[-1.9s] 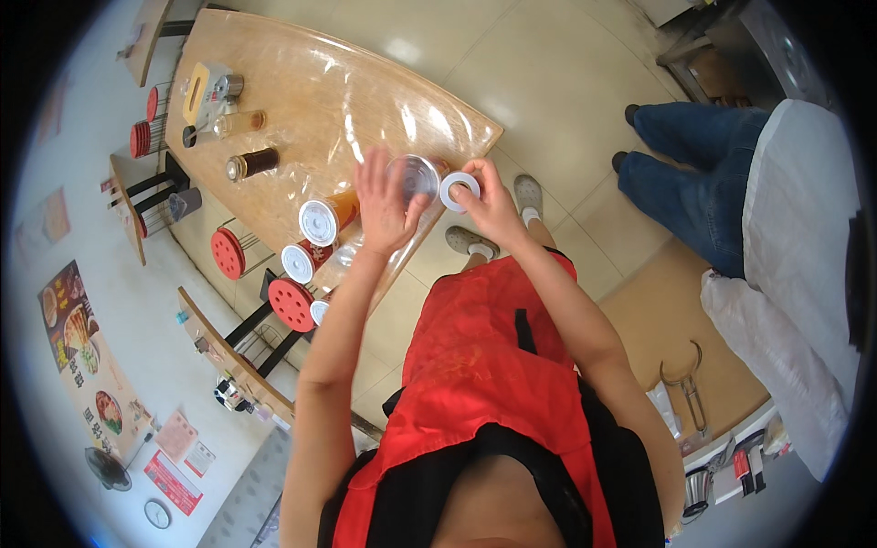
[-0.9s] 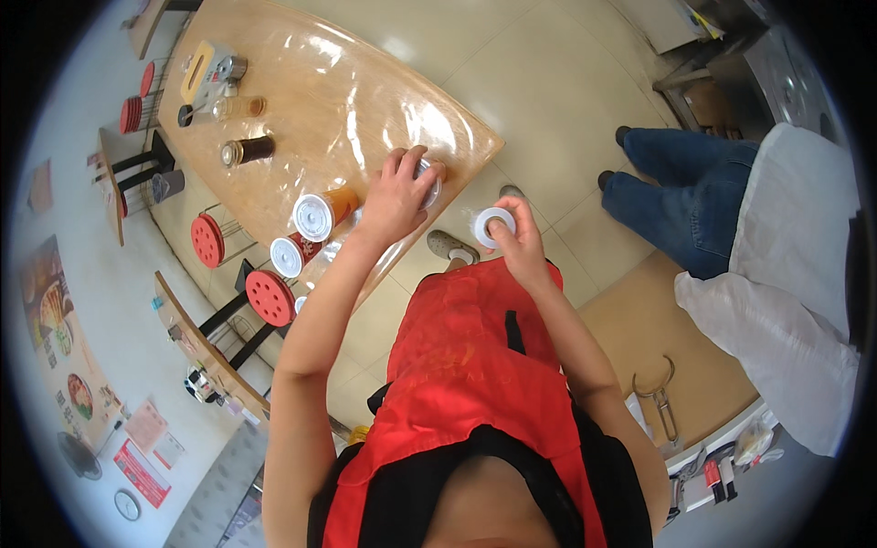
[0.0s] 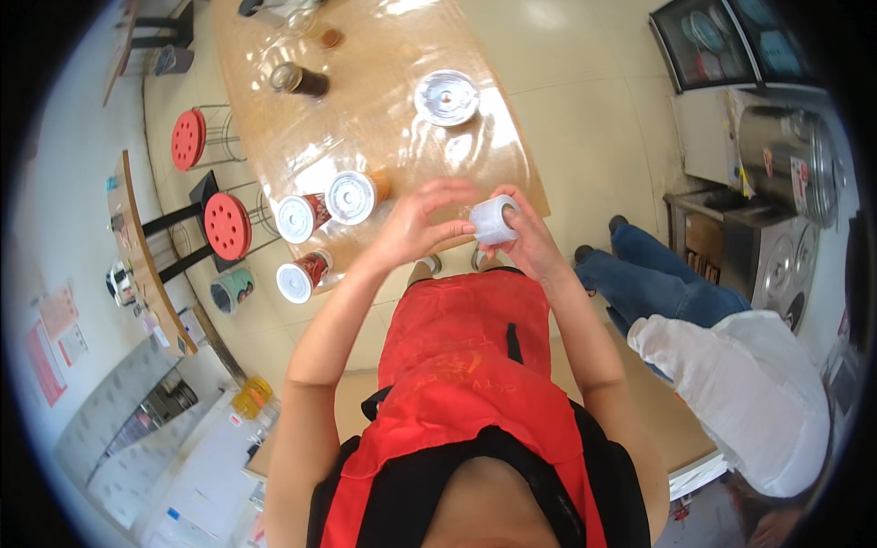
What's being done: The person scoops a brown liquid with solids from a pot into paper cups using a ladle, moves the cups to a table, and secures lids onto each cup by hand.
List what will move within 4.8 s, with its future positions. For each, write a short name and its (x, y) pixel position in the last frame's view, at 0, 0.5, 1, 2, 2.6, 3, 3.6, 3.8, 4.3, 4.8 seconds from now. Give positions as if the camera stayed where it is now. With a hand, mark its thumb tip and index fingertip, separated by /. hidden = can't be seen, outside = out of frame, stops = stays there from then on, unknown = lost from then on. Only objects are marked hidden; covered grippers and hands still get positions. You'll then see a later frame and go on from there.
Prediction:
roll of clear tape: (493, 219) (344, 150) (327, 177) (340, 151) (410, 263) (399, 235) (417, 228) (390, 277) (413, 245) (413, 228)
orange paper cup with lid: (355, 196) (355, 196) (355, 196) (361, 189) (369, 190) (364, 203) (387, 206) (390, 211) (378, 219) (380, 225)
left hand: (471, 227)/(475, 197) (316, 232)/(319, 229) (352, 235)/(357, 233) (376, 219)/(393, 200) (378, 198)/(383, 171) (355, 175)/(342, 184) (396, 209)/(398, 197) (396, 203)/(393, 197) (365, 189)/(364, 170) (385, 201)/(379, 196)
right hand: (506, 209)/(492, 200) (343, 149)/(345, 134) (327, 178)/(326, 163) (335, 154)/(342, 135) (408, 269)/(416, 250) (394, 241)/(399, 220) (412, 234)/(412, 213) (383, 279)/(390, 262) (407, 250)/(405, 233) (409, 230)/(408, 214)

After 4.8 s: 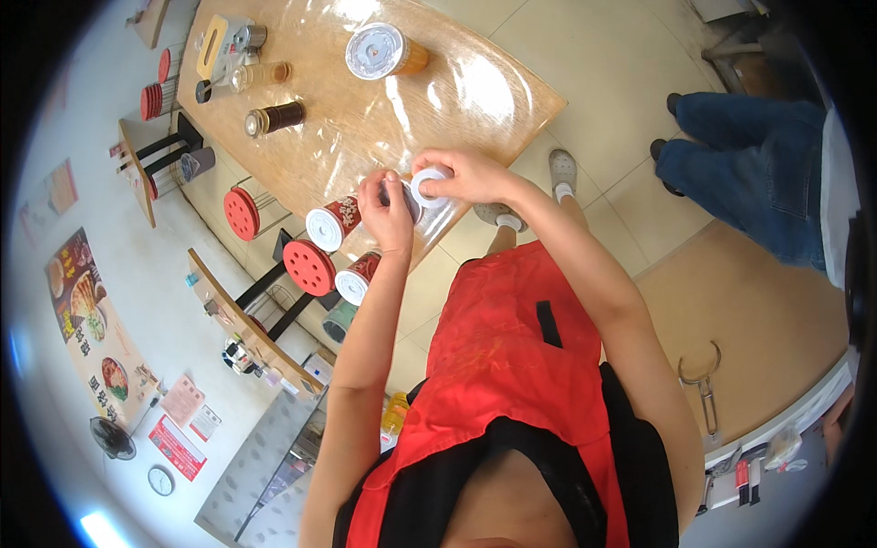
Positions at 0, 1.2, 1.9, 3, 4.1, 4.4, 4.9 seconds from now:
roll of clear tape: (430, 186) (457, 193) (541, 211) (297, 184) (308, 215) (300, 195) (375, 238)
orange paper cup with lid: (403, 200) (417, 185) (417, 126) (405, 129) stops
left hand: (394, 175)/(390, 173) (440, 186)/(431, 179) (438, 146)/(424, 110) (297, 238)/(300, 236) (353, 235)/(358, 228) (366, 235)/(375, 216) (356, 228)/(351, 199)
right hand: (426, 190)/(420, 175) (451, 193)/(457, 175) (537, 207)/(533, 190) (291, 188)/(290, 169) (304, 221)/(302, 207) (295, 197)/(296, 181) (371, 243)/(375, 221)

